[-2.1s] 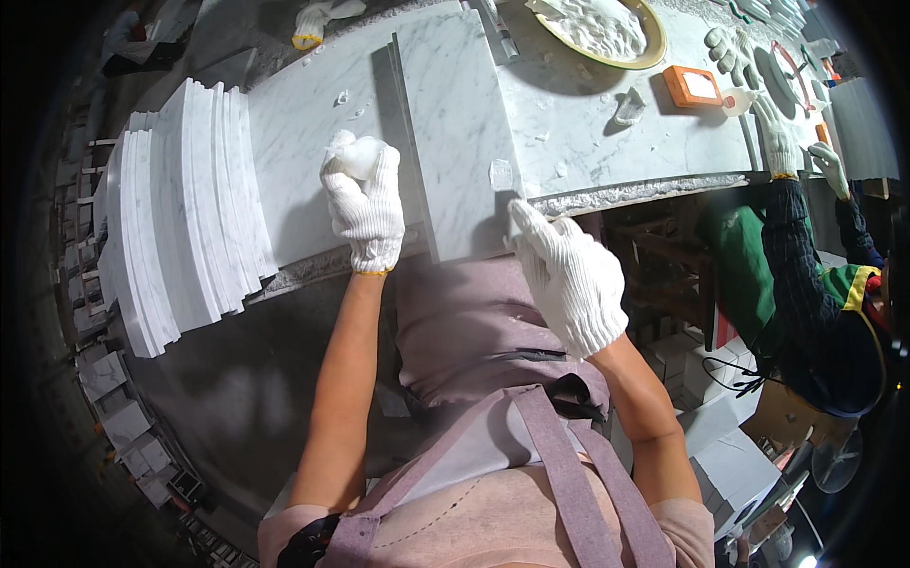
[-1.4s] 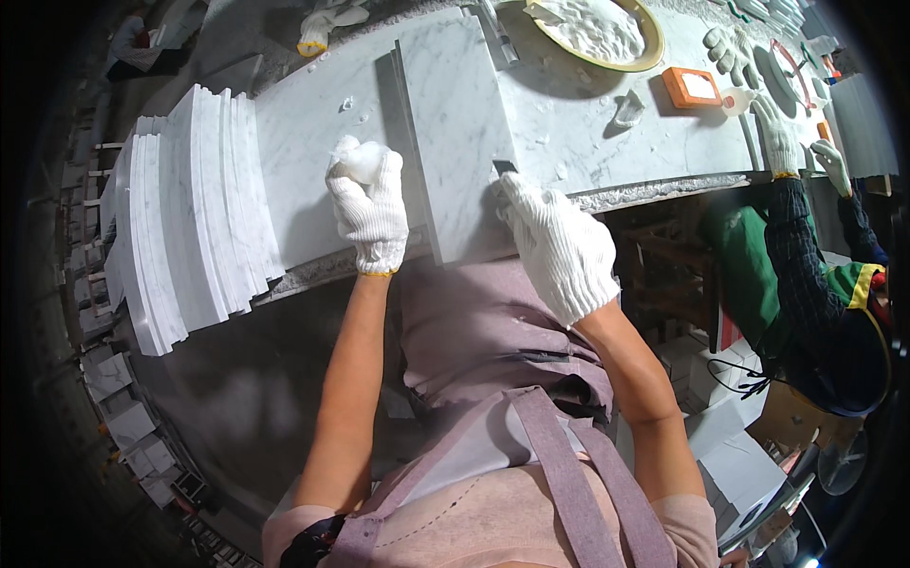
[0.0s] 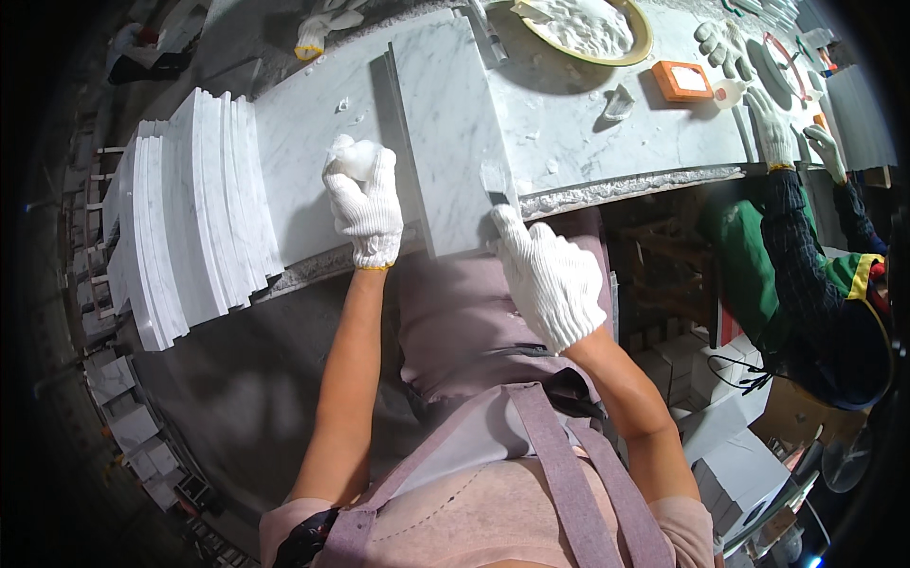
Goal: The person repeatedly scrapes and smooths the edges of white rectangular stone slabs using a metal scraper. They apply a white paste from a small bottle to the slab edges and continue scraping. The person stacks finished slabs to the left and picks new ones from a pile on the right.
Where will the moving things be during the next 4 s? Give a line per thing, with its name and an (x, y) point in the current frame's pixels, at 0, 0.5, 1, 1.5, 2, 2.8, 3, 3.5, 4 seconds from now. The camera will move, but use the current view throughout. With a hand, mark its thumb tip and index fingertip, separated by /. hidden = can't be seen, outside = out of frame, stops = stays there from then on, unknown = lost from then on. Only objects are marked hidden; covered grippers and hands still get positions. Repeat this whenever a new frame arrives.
small translucent squeeze bottle: (360, 160) (383, 188) (429, 194) (440, 188) (443, 188) (448, 187) (449, 187) (449, 187) (439, 195)
flat metal scraper blade: (500, 202) (573, 230) (568, 222) stops
left hand: (384, 154)/(341, 146) (396, 191)/(369, 161) (410, 208)/(418, 168) (412, 202)/(427, 163) (412, 206)/(430, 162) (412, 196)/(432, 164) (413, 196)/(432, 164) (414, 197)/(432, 164) (404, 211)/(425, 173)
right hand: (508, 246)/(505, 216) (571, 275)/(575, 236) (561, 254)/(574, 226) stops

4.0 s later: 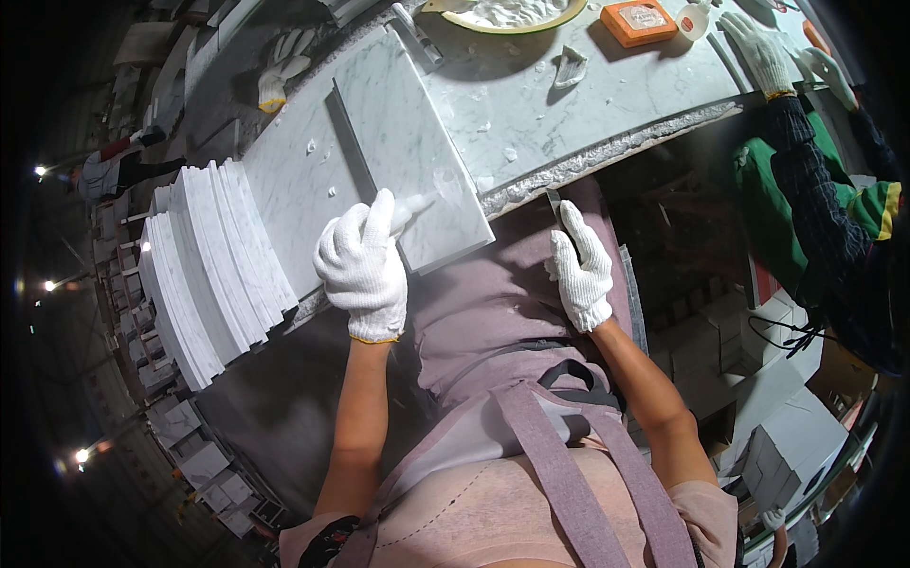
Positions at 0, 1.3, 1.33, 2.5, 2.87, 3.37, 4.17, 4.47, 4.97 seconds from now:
small translucent squeeze bottle: (401, 213) (401, 211) (401, 211) (295, 224) (292, 224) stops
left hand: (383, 232)/(386, 195) (388, 229)/(385, 193) (387, 229)/(384, 193) (308, 216)/(289, 229) (310, 216)/(287, 228) (372, 249)/(316, 239) (479, 209)/(442, 142) (445, 175)/(412, 128) (469, 240)/(445, 175)
right hand: (553, 236)/(565, 206) (553, 237)/(565, 205) (553, 237)/(566, 205) (556, 240)/(554, 223) stops

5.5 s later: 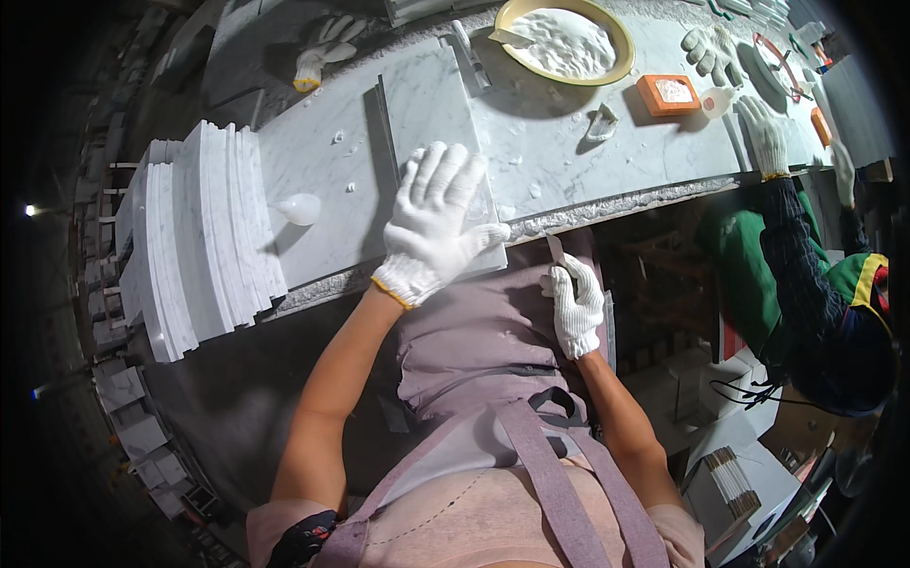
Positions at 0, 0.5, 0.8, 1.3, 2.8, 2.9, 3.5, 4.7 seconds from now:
flat metal scraper blade: (556, 250) (556, 249) (558, 248) (559, 248) (506, 281) (531, 268) (499, 176) (463, 225)
left hand: (487, 221)/(472, 166) (475, 239)/(475, 176) (470, 243)/(472, 177) (451, 182)/(430, 123) (506, 302)/(499, 315) (494, 301)/(491, 304) (520, 306)/(510, 264) (456, 281)/(445, 259)
right hand: (555, 272)/(558, 257) (555, 272)/(557, 257) (557, 270)/(559, 257) (557, 271)/(559, 256) (533, 321)/(523, 279) (546, 302)/(546, 261) (530, 199)/(517, 165) (512, 239)/(481, 216)

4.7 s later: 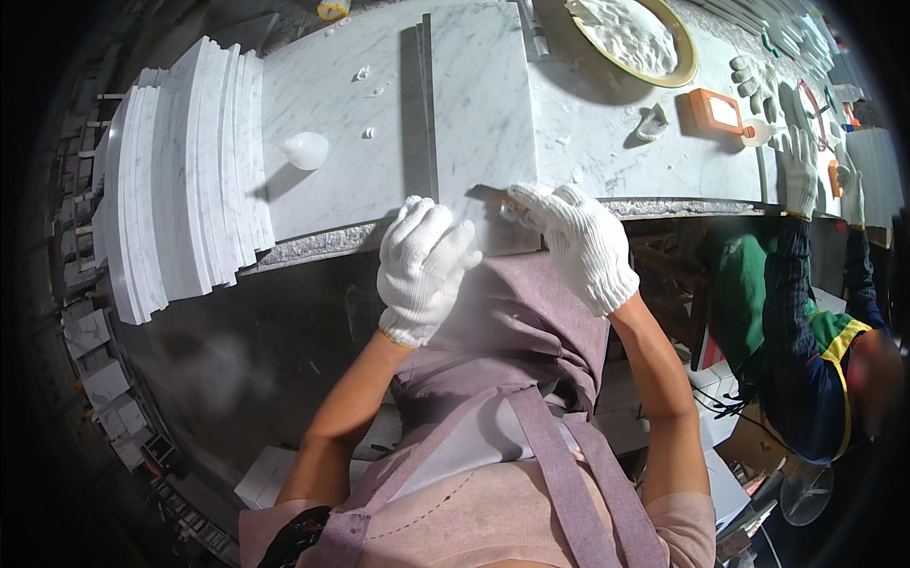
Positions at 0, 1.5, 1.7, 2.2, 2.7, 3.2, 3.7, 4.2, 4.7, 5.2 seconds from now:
flat metal scraper blade: (495, 196) (605, 241) (597, 237) (581, 244) (586, 241) (585, 239) (529, 164) (501, 155) (497, 180) (497, 147)
left hand: (475, 256)/(468, 230) (550, 322)/(552, 281) (535, 236)/(540, 188) (516, 281)/(522, 232) (538, 231)/(540, 176) (514, 277)/(520, 225) (474, 269)/(478, 235) (469, 260)/(475, 239) (478, 256)/(478, 239) (463, 262)/(477, 234)
right hand: (545, 221)/(518, 191) (612, 274)/(606, 250) (602, 269)/(595, 243) (594, 274)/(584, 247) (595, 270)/(589, 245) (596, 269)/(588, 246) (557, 199)/(550, 164) (550, 175)/(526, 149) (550, 185)/(518, 160) (547, 151)/(516, 131)

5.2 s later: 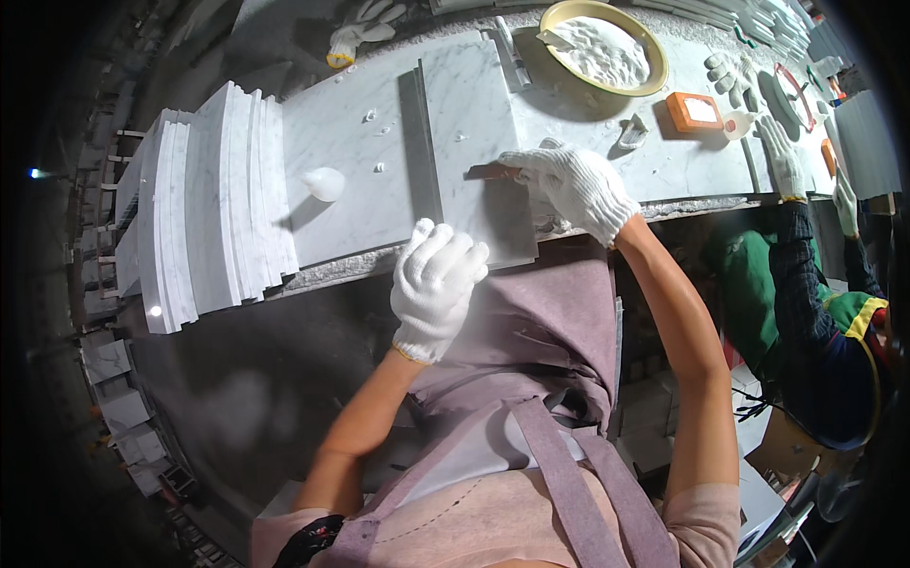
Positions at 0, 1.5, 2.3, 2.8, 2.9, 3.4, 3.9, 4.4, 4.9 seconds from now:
flat metal scraper blade: (492, 172) (459, 193) (547, 223) (592, 211) (592, 212) (599, 203) (596, 205) (602, 200) (603, 198)
flat metal scraper blade: (556, 40) (556, 40) (612, 67) (619, 200) (611, 198) (602, 205) (614, 187) (611, 194) (590, 209)
left hand: (470, 280)/(480, 252) (465, 232)/(474, 229) (535, 266)/(534, 256) (589, 226)/(586, 221) stops
right hand: (536, 171)/(507, 156) (524, 259)/(507, 211) (653, 84)/(649, 71) (641, 219)/(648, 212) (629, 221)/(636, 214) (619, 231)/(613, 204) (623, 223)/(619, 196) (628, 222)/(621, 198) (618, 230)/(607, 205)

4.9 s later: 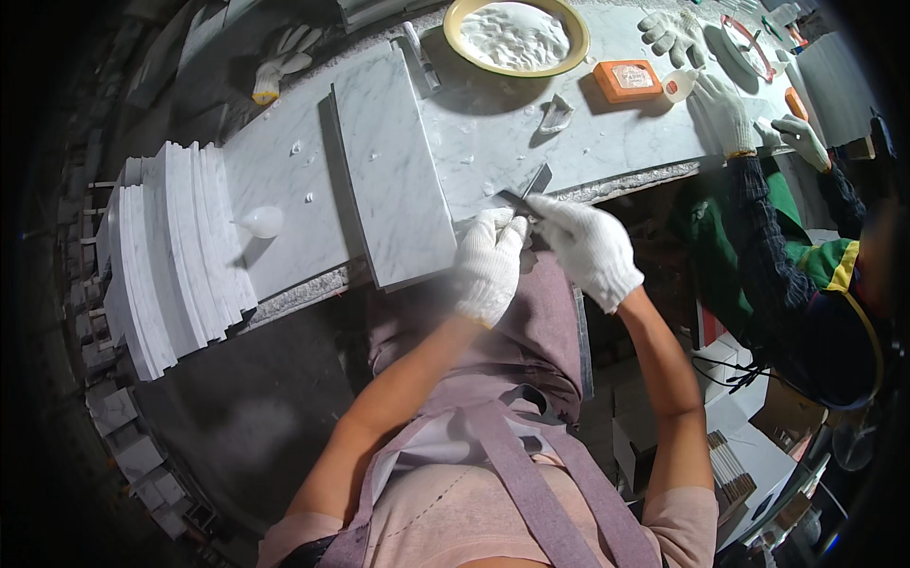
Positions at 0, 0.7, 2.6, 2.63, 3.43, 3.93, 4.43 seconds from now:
flat metal scraper blade: (518, 203) (534, 180) (532, 178) (524, 182) (589, 169) (539, 198) (553, 189)
left hand: (520, 216)/(518, 216) (527, 215)/(523, 214) (516, 212)/(516, 214) (517, 211)/(516, 212) (522, 216)/(535, 198) (504, 217)/(511, 204) (505, 220)/(509, 202)
right hand: (551, 220)/(537, 195) (553, 207)/(547, 179) (542, 201)/(538, 170) (542, 203)/(539, 172) (597, 200)/(600, 174) (566, 217)/(560, 190) (562, 219)/(558, 190)

